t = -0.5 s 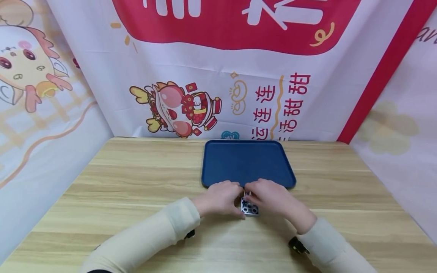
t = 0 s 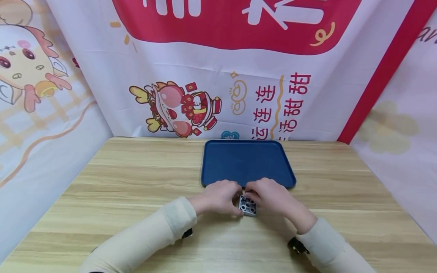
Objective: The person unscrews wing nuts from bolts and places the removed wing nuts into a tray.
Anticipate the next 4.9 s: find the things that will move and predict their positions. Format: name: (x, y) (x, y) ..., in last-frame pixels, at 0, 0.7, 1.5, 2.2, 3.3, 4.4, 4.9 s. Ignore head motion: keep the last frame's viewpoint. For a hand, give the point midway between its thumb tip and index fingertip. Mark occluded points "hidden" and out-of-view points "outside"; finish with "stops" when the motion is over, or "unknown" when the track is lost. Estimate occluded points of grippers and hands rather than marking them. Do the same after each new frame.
square metal plate with bolt: (248, 206) (244, 194) (239, 167) (239, 158) (243, 163) (242, 162) (240, 160)
black wing nut: hidden (244, 186) (244, 165) (244, 156) hidden (247, 161) (246, 160)
left hand: (238, 206) (238, 191) (236, 167) (237, 160) (241, 167) (240, 165) (238, 164)
right hand: (242, 196) (244, 184) (245, 163) (244, 154) (243, 159) (245, 160) (244, 157)

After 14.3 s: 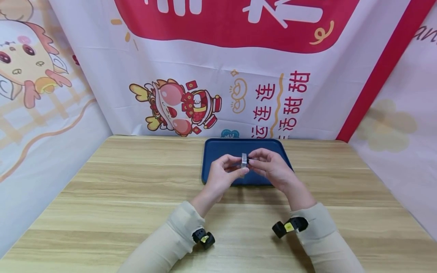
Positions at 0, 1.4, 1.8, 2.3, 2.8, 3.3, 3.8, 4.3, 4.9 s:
right hand: (246, 158) (247, 153) (246, 155) (244, 155) (244, 156) (244, 155) (251, 151) (247, 154) (246, 155)

